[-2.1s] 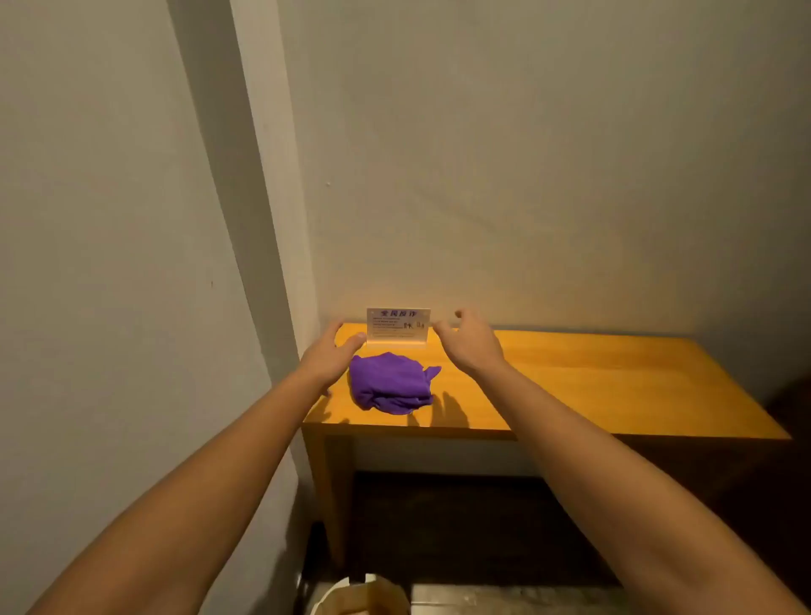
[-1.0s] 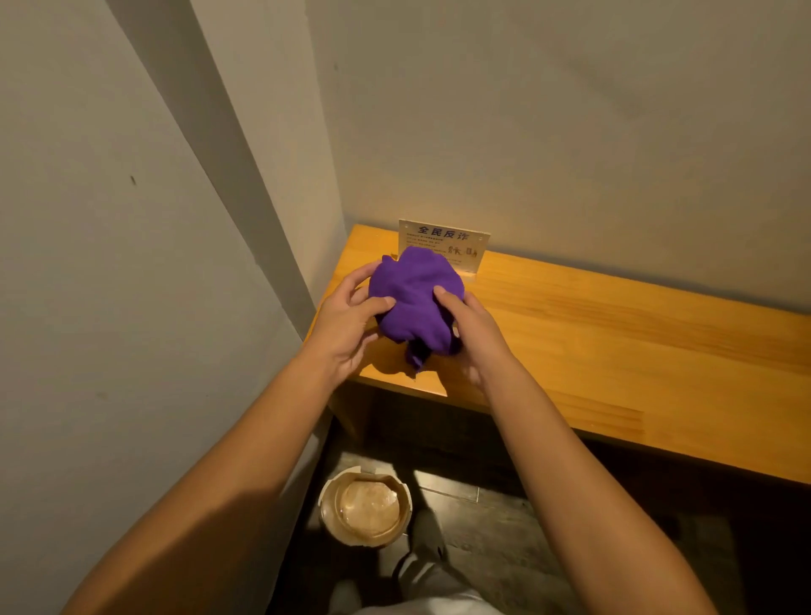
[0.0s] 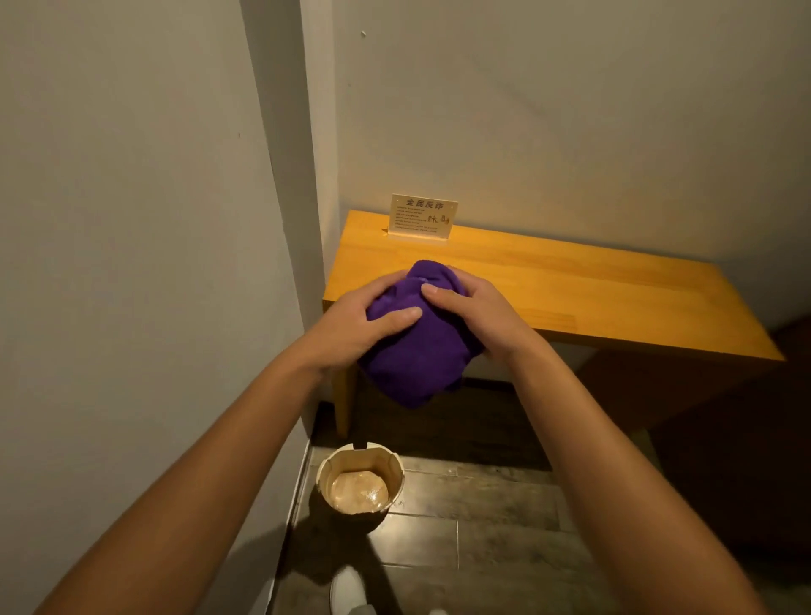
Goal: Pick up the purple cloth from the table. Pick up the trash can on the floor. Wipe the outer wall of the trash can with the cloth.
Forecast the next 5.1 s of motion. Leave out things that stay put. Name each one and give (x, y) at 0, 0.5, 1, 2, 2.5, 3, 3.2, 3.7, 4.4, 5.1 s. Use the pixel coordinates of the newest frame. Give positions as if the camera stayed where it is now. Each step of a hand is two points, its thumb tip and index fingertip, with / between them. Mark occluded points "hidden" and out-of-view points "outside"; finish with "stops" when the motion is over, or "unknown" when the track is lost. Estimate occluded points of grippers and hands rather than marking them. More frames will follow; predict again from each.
purple cloth: (419, 340) (506, 454) (517, 566) (520, 508) (464, 490) (443, 484) (438, 485) (442, 475) (427, 465) (394, 473)
beige plastic trash can: (360, 482) (360, 482) (360, 482) (360, 482) (360, 482) (360, 482) (360, 482) (386, 499) (385, 492) (385, 490)
left hand: (419, 307)/(422, 270) (495, 420)/(491, 406) (523, 546)/(504, 510) (482, 486)/(473, 464) (421, 521)/(402, 473) (380, 530)/(380, 488) (375, 514)/(370, 510) (380, 495)/(381, 496) (368, 484)/(372, 486) (386, 481)/(386, 484)
right hand: (419, 283)/(412, 275) (569, 415)/(573, 403) (543, 530)/(517, 501) (513, 520)/(533, 482) (455, 493)/(471, 473) (438, 486)/(447, 469) (434, 486)/(442, 470) (441, 474)/(445, 462) (429, 455)/(429, 454) (390, 480)/(392, 463)

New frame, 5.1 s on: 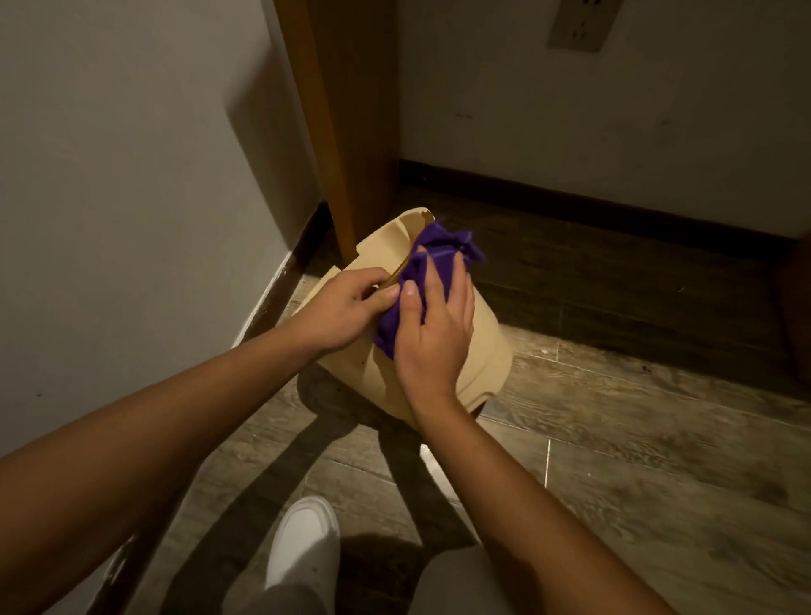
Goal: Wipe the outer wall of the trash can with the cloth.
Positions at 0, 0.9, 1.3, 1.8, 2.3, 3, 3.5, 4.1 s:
purple cloth: (426, 276) (437, 288) (484, 321) (465, 312) (412, 288) (413, 290) (429, 300) (463, 311)
beige plastic trash can: (403, 327) (405, 328) (405, 324) (390, 326) (383, 325) (380, 329) (372, 318) (391, 327)
left hand: (399, 284)/(402, 299) (408, 282)/(414, 301) (400, 263)/(409, 279) (350, 328)/(357, 332) (371, 292)/(375, 311) (390, 267)/(382, 292) (366, 289)/(363, 313) (373, 249)/(373, 287)
right hand: (412, 284)/(425, 256) (423, 302)/(434, 268) (487, 315)/(500, 306) (479, 304)/(491, 275) (406, 297)/(421, 275) (420, 293)/(429, 264) (443, 298)/(453, 277) (465, 309)/(469, 304)

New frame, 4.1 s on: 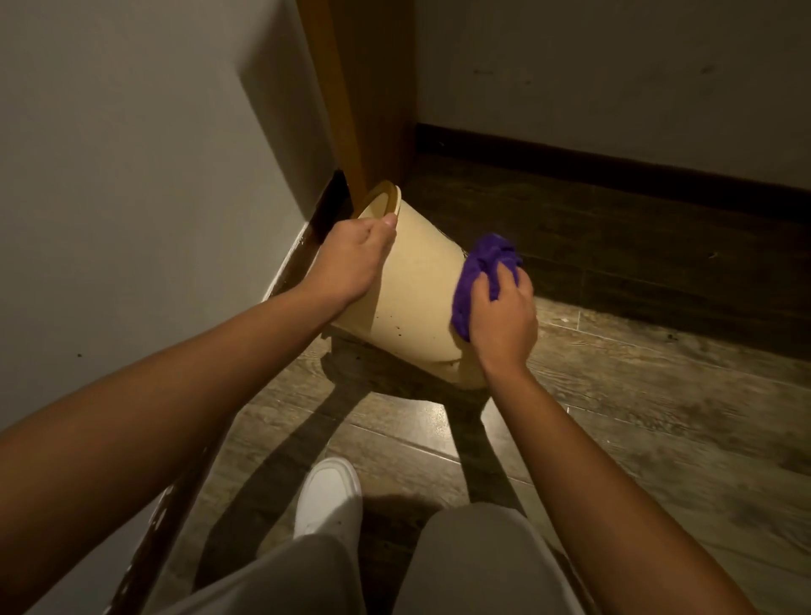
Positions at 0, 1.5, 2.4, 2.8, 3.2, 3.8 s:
purple cloth: (482, 276) (432, 231) (505, 298) (420, 239) (466, 277) (513, 294)
beige plastic trash can: (408, 292) (395, 302) (415, 300) (395, 287) (386, 276) (400, 282)
left hand: (389, 211)/(390, 251) (388, 255)/(390, 263) (406, 253)/(408, 269) (393, 204)/(407, 244) (366, 197)/(383, 223) (382, 198)/(399, 227)
right hand: (484, 274)/(488, 269) (433, 235)/(445, 201) (514, 283)/(522, 269) (406, 252)/(431, 218) (460, 284)/(476, 264) (528, 283)/(542, 276)

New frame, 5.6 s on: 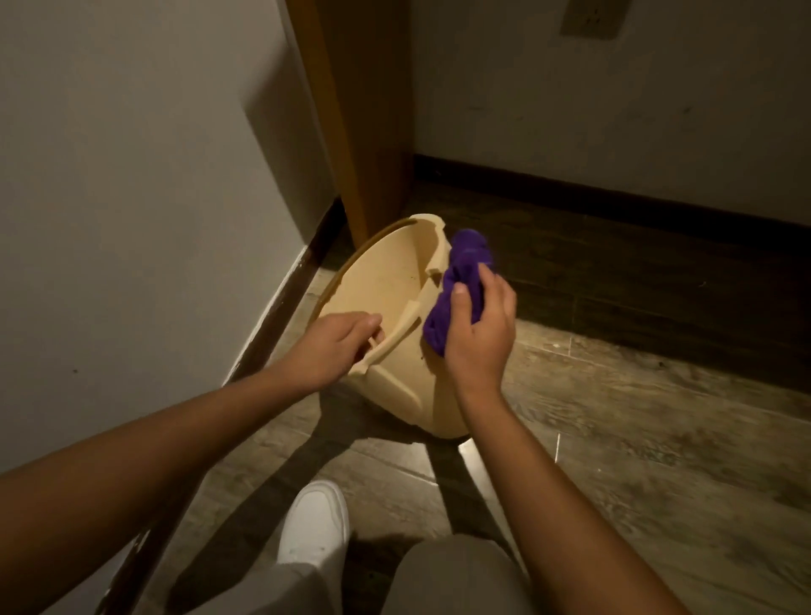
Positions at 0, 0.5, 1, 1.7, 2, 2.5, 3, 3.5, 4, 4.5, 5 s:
purple cloth: (459, 281) (434, 294) (454, 339) (393, 278) (391, 273) (461, 332) (483, 320) (429, 282) (504, 360) (491, 294) (488, 307)
beige plastic trash can: (400, 330) (378, 309) (378, 320) (374, 320) (369, 317) (386, 322) (396, 319) (392, 318) (402, 314) (414, 325) (410, 321)
left hand: (380, 311)/(391, 341) (409, 294)/(430, 307) (388, 312)/(398, 299) (358, 270)/(370, 303) (364, 263)/(382, 298) (355, 273)/(374, 296) (384, 256)/(401, 284) (394, 237)/(396, 280) (375, 232)/(377, 266) (389, 278)/(397, 288) (379, 272)/(389, 283)
right hand: (463, 287)/(477, 267) (431, 307)/(438, 283) (449, 345)/(462, 324) (391, 286)/(401, 251) (385, 281)/(396, 249) (465, 324)/(469, 320) (489, 307)/(504, 291) (416, 293)/(436, 270) (509, 350)/(527, 343) (500, 279)/(519, 263) (488, 303)/(498, 293)

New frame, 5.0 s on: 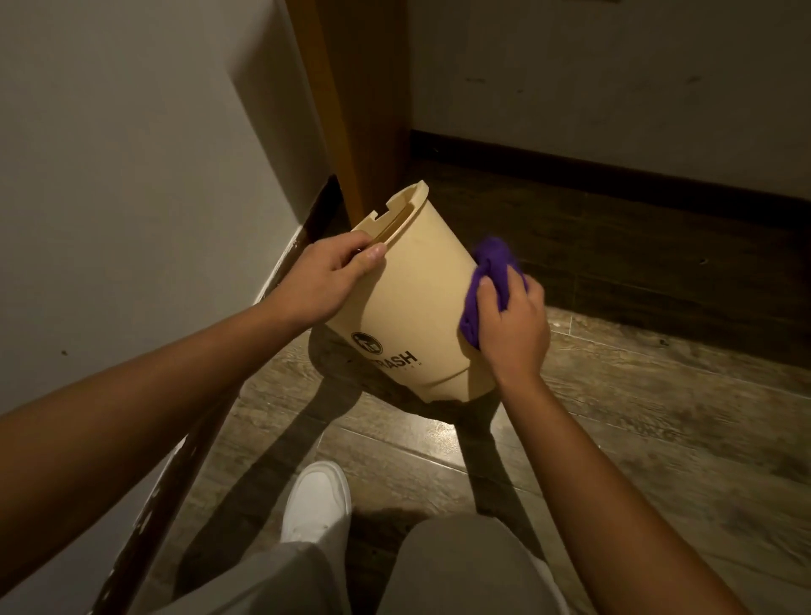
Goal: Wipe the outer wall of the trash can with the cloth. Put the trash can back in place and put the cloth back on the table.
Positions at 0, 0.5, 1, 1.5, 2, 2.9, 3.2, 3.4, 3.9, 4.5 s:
purple cloth: (489, 284) (537, 358) (491, 331) (465, 302) (424, 294) (487, 295) (579, 94) hidden hidden hidden
beige plastic trash can: (409, 299) (416, 296) (392, 302) (376, 241) (360, 257) (345, 249) stops
left hand: (377, 248)/(388, 259) (380, 234)/(390, 244) (374, 218)/(378, 232) (399, 200)/(394, 207) (402, 253)/(398, 246) (405, 229)/(394, 211) outside/(517, 101) unknown
right hand: (490, 279)/(499, 269) (545, 344)/(562, 336) (482, 341)/(500, 313) (472, 273)/(477, 252) (417, 231)/(411, 256) (477, 236)/(475, 260) outside unknown

